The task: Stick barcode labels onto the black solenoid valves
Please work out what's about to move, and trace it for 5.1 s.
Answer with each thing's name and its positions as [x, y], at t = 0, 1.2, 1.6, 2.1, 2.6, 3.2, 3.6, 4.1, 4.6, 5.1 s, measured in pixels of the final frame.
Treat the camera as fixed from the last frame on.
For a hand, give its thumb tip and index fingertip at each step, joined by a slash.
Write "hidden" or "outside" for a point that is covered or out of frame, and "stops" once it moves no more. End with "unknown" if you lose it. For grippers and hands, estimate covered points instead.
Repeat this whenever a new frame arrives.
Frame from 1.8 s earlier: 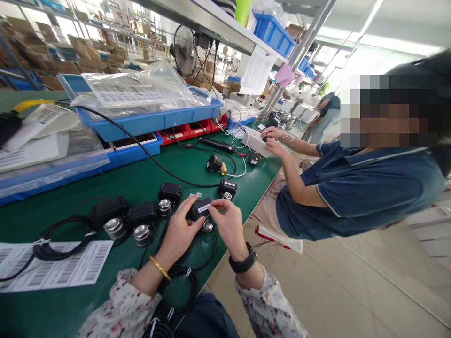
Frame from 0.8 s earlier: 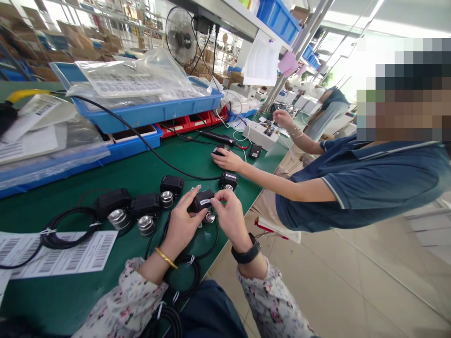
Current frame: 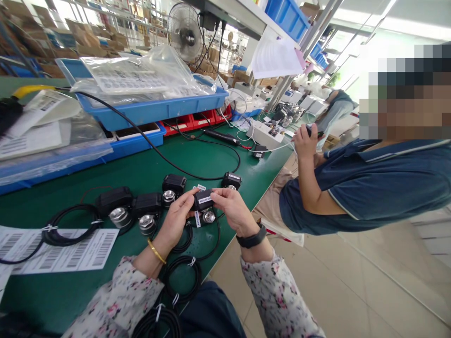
black solenoid valve with cable: [204, 202] [204, 202] [204, 202] [203, 201] [204, 202] [203, 203] [209, 184] [217, 181] stops
small white barcode label: [205, 200] [204, 200] [204, 200] [203, 199] [206, 201] [201, 197] [211, 179] [217, 177] stops
small white barcode label: [197, 219] [196, 221] [195, 221] [195, 221] [195, 224] [177, 205] [161, 188] [162, 196] [171, 159] [174, 159]
small white barcode label: hidden hidden hidden hidden hidden hidden [135, 164] [134, 173] [107, 176] [141, 176]
small white barcode label: [201, 187] [200, 187] [198, 187] [196, 186] [194, 182] [181, 174] [105, 160] [120, 175] [89, 167] [131, 168]
left hand: [195, 196]/[200, 190] [202, 199]/[199, 189] [201, 200]/[197, 188] [201, 200]/[197, 188] [200, 200]/[192, 185] [191, 196]/[177, 176] [93, 180]/[109, 158] [152, 221]/[127, 176] [126, 188]/[89, 168] [152, 184]/[135, 168]
right hand: [210, 194]/[213, 200] [210, 194]/[212, 199] [210, 194]/[211, 198] [210, 195]/[217, 193] [217, 186]/[205, 188] [211, 203]/[212, 188] [211, 205]/[201, 193] [167, 194]/[171, 198] [170, 200]/[176, 162] [184, 194]/[178, 163]

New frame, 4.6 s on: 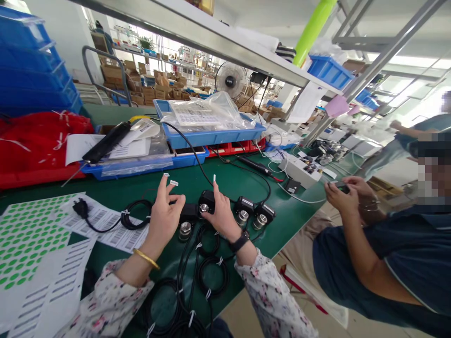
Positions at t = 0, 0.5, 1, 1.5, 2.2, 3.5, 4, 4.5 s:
black solenoid valve with cable: [206, 202] [210, 207] [222, 213] [225, 212] stops
small white barcode label: [214, 178] [219, 179] [244, 189] [240, 209] [226, 209] stops
small white barcode label: [174, 183] [193, 188] [219, 196] [225, 196] hidden hidden hidden hidden
small white barcode label: [166, 175] [188, 180] [215, 186] [224, 193] stops
left hand: [184, 195]/[164, 175] [200, 196]/[189, 180] [226, 203]/[216, 187] [224, 201]/[224, 195] [222, 200]/[224, 198] [227, 207]/[223, 197] stops
right hand: [206, 214]/[218, 182] [220, 212]/[222, 183] [235, 219]/[245, 198] [243, 207]/[243, 203] [232, 208]/[230, 211] stops

